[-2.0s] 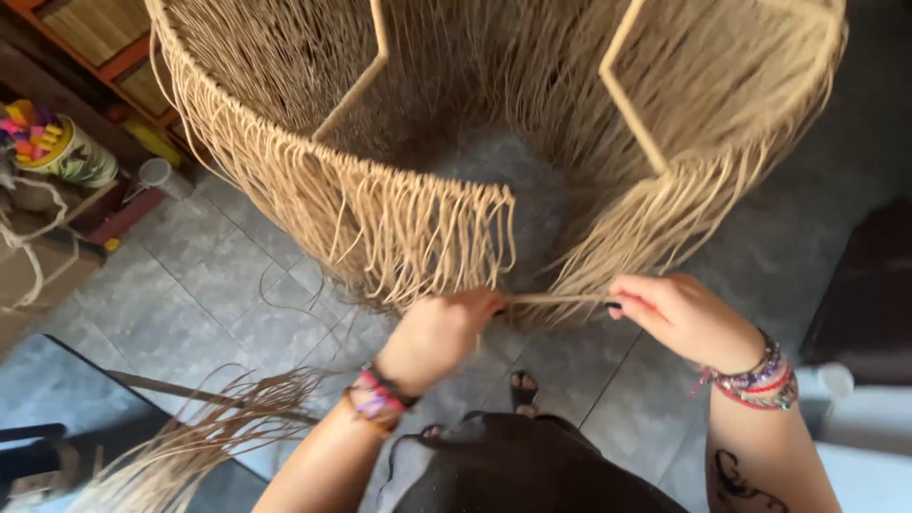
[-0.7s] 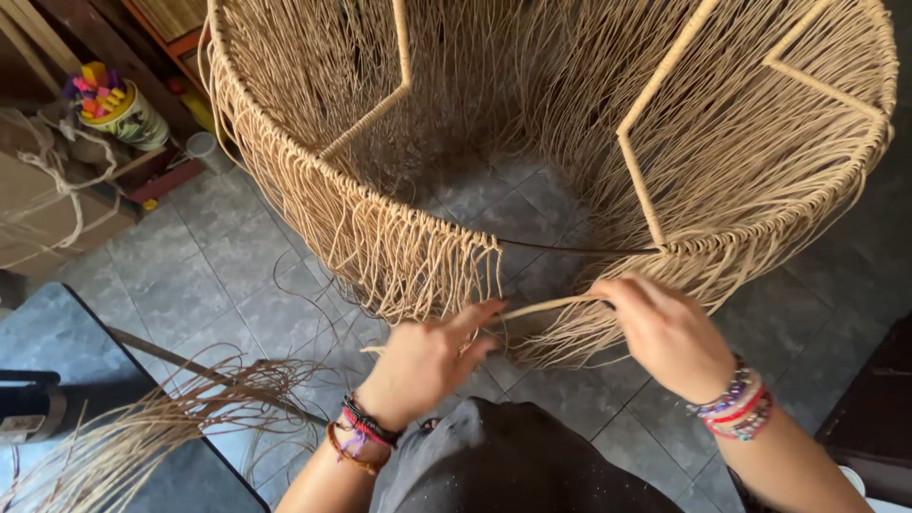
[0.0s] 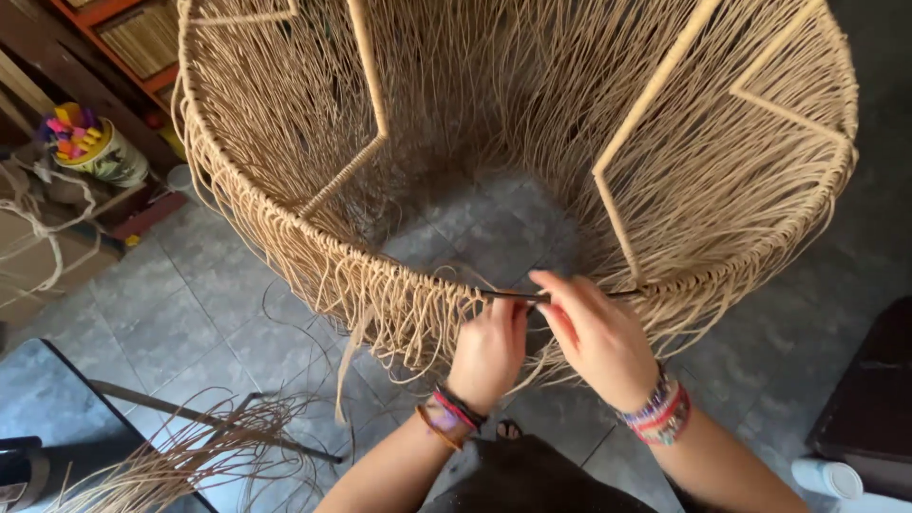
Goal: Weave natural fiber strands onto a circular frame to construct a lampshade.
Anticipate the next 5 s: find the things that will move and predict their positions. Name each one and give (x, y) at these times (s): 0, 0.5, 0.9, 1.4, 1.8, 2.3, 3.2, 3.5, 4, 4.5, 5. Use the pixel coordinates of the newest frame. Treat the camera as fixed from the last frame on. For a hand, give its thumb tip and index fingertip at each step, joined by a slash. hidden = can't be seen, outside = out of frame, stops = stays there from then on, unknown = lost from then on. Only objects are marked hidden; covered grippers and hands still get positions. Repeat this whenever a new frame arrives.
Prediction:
tan natural fiber strand: (524, 298) (552, 314) (562, 311) (547, 305) (545, 310) (536, 314) (523, 310) (521, 311) (526, 312) (513, 299) (498, 297)
left hand: (523, 315)/(517, 305) (559, 389)/(550, 377) (553, 300)/(542, 270) (529, 356)/(546, 337) (492, 324)/(497, 310) (475, 325)/(495, 305) (477, 324)/(501, 306) (455, 342)/(446, 310) (495, 336)/(507, 303) (504, 264)/(498, 272) (471, 235)/(478, 249)
right hand: (545, 305)/(538, 282) (558, 386)/(533, 348) (567, 323)/(561, 322) (559, 336)/(548, 327) (561, 338)/(554, 333) (544, 349)/(530, 343) (531, 349)/(518, 341) (527, 349)/(512, 342) (532, 347)/(511, 337) (538, 335)/(530, 331) (522, 337)/(504, 347)

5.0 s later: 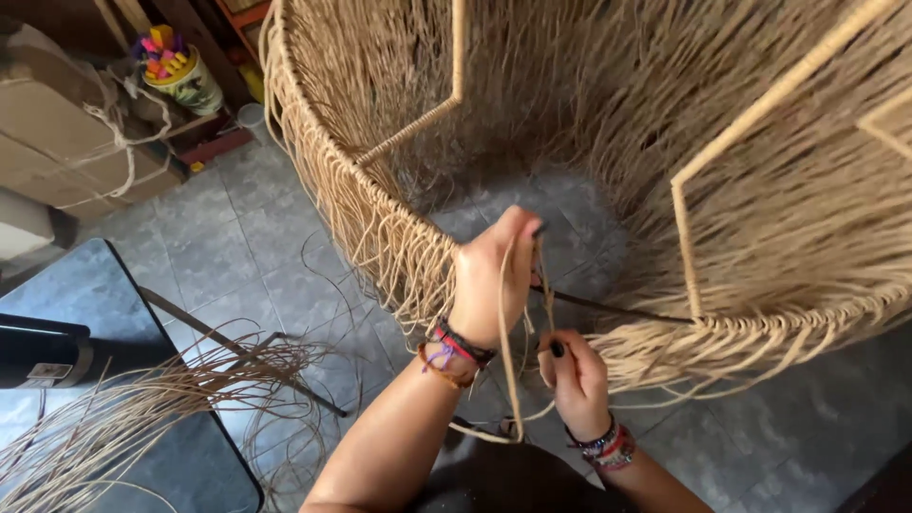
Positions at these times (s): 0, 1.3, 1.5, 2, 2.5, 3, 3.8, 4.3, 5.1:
tan natural fiber strand: (547, 296) (519, 303) (526, 308) hidden hidden hidden hidden hidden hidden
tan natural fiber strand: hidden hidden hidden hidden (156, 486) outside (73, 500) (146, 472) (128, 454)
left hand: (530, 225)/(534, 241) (495, 328)/(507, 321) (483, 380)/(521, 338) (252, 489)/(255, 468) outside outside/(113, 499) outside (181, 473)/(205, 489) (28, 500)/(45, 460)
right hand: (557, 342)/(536, 348) (578, 306)/(576, 294) (575, 313)/(562, 296) (326, 486)/(292, 491) (191, 489)/(160, 483) (43, 505)/outside (171, 462)/(160, 450) (150, 439)/(143, 454) (175, 428)/(201, 459)

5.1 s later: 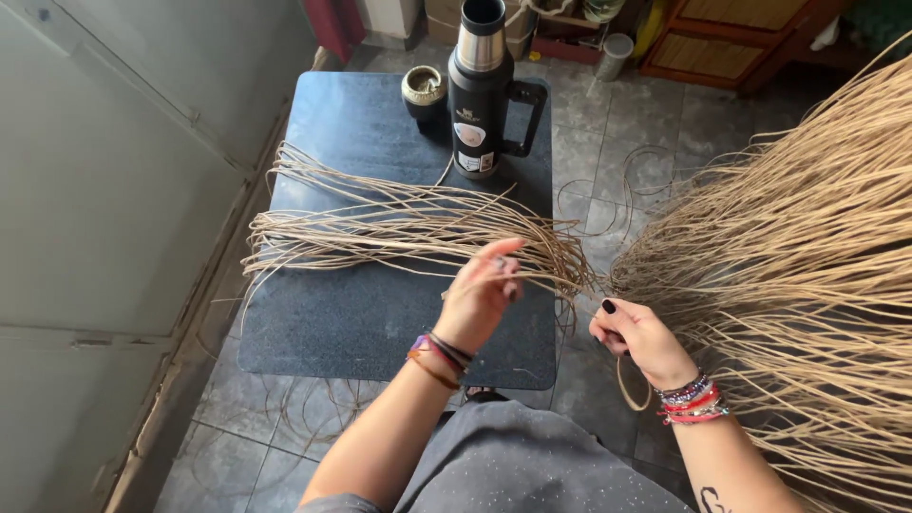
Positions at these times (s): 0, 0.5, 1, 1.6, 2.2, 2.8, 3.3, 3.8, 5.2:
tan natural fiber strand: (570, 288) (559, 296) (560, 311) (569, 305) (619, 291) (730, 379) outside outside outside
left hand: (501, 264)/(517, 243) (575, 294)/(592, 288) (608, 347)/(614, 361) (620, 356)/(614, 360) (631, 363)/(642, 349) (725, 442)/(724, 435) outside outside outside
right hand: (604, 297)/(601, 335) (589, 312)/(575, 313) (584, 284)/(562, 286) (605, 292)/(578, 295) (643, 298)/(613, 297) (768, 378)/(729, 367) outside outside outside

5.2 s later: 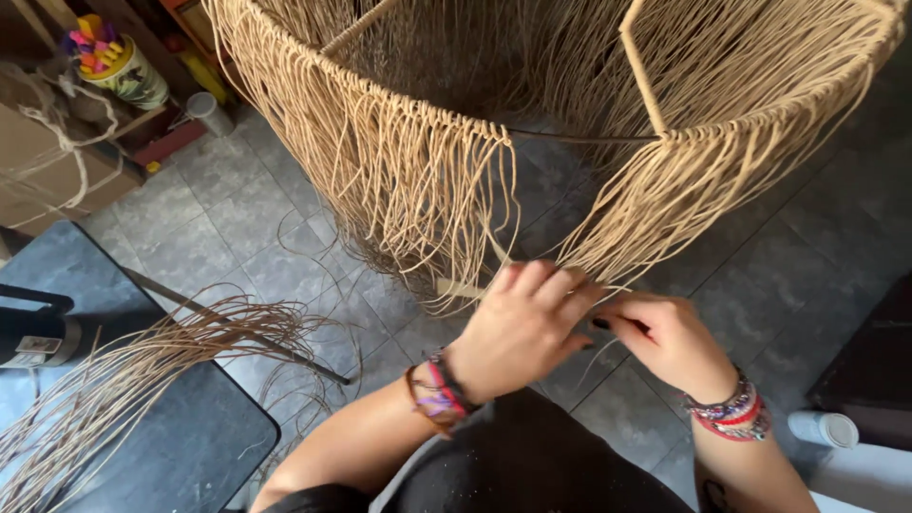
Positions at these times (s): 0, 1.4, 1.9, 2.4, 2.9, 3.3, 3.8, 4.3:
tan natural fiber strand: (596, 313) (556, 275) (542, 267) (549, 262) (536, 258) (525, 247) (550, 98) (571, 168)
left hand: (581, 328)/(584, 297) (473, 290)/(472, 294) (460, 279)/(450, 285) (474, 284)/(482, 273) (502, 267)/(504, 264) (469, 236)/(479, 235) (509, 212)/(527, 201) (546, 212)/(545, 209)
right hand: (607, 315)/(594, 317) (652, 285)/(639, 294) (630, 277)/(621, 285) (617, 267)/(607, 266) (571, 265)/(557, 264) (581, 270)/(560, 252) (645, 120)/(628, 106) (583, 186)/(589, 145)

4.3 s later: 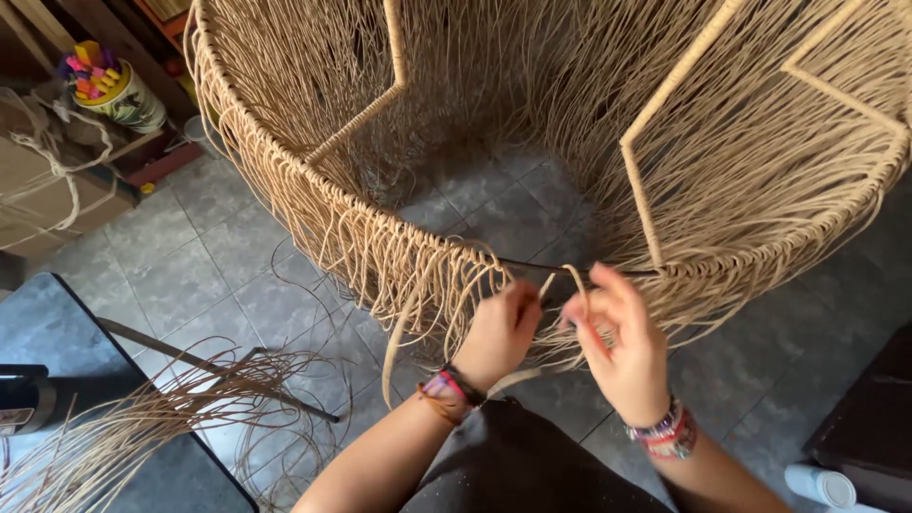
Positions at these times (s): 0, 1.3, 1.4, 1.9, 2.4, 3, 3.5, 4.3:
tan natural fiber strand: (567, 271) (566, 283) (569, 283) (558, 297) (554, 297) (547, 291) (537, 293) (522, 284)
left hand: (540, 305)/(540, 299) (581, 344)/(568, 331) (581, 332)/(572, 320) (553, 358)/(573, 344) (555, 377)/(548, 391) (548, 353)/(545, 350) (545, 362)/(527, 366) (506, 366)/(499, 374)
right hand: (578, 305)/(586, 267) (589, 321)/(583, 314) (585, 325)/(579, 317) (583, 315)/(567, 303) (578, 320)/(563, 300) (569, 320)/(555, 301) (561, 313)/(546, 295) (545, 307)/(529, 291)

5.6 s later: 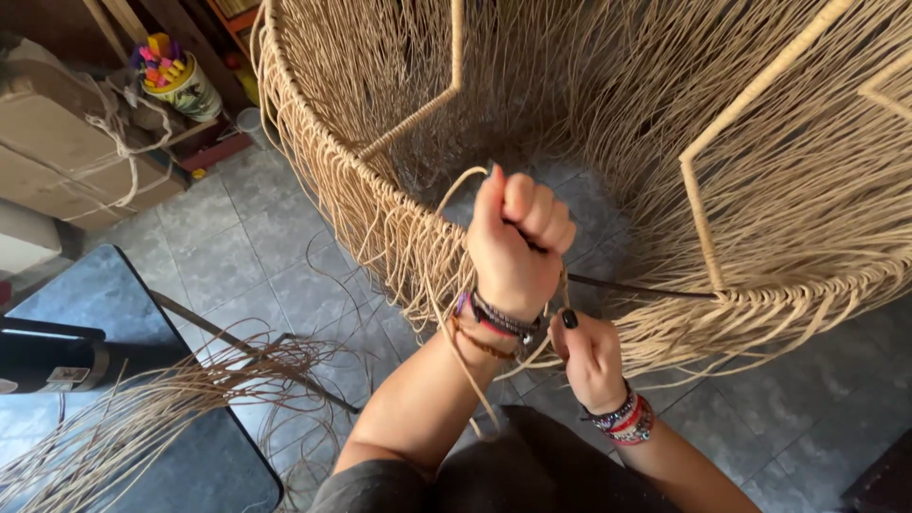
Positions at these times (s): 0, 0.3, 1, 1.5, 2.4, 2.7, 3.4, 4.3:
tan natural fiber strand: (561, 292) (553, 287) (559, 300) (542, 304) (541, 291) hidden hidden hidden
left hand: (495, 168)/(510, 226) (476, 142)/(494, 191) (511, 333)/(525, 376) (545, 376)/(550, 382) (477, 374)/(484, 325) (340, 430)/(359, 384) outside outside/(3, 475)
right hand: (569, 310)/(565, 360) (556, 335)/(558, 370) (550, 367)/(537, 344) (557, 297)/(560, 276) (557, 298)/(567, 252) (445, 409)/(410, 388) outside outside

